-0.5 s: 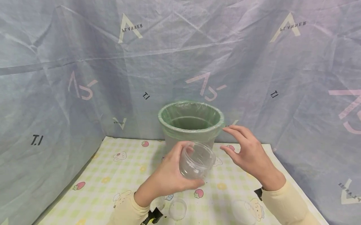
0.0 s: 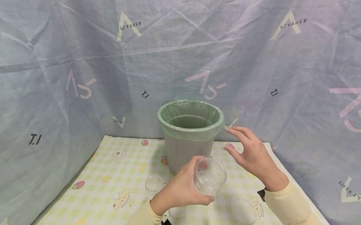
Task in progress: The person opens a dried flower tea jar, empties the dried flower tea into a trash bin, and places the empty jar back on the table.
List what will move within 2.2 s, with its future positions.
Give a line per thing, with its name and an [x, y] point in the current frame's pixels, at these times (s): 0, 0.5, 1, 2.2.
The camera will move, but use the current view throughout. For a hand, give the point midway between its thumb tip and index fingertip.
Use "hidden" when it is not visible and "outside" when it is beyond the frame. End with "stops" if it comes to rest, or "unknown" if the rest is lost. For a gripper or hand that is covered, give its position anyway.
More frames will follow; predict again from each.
empty clear plastic jar: [210, 176] [216, 187] [217, 200] [215, 208]
left hand: [211, 179] [217, 189] [219, 202] [216, 209]
right hand: [228, 140] [230, 144] [230, 146] [231, 151]

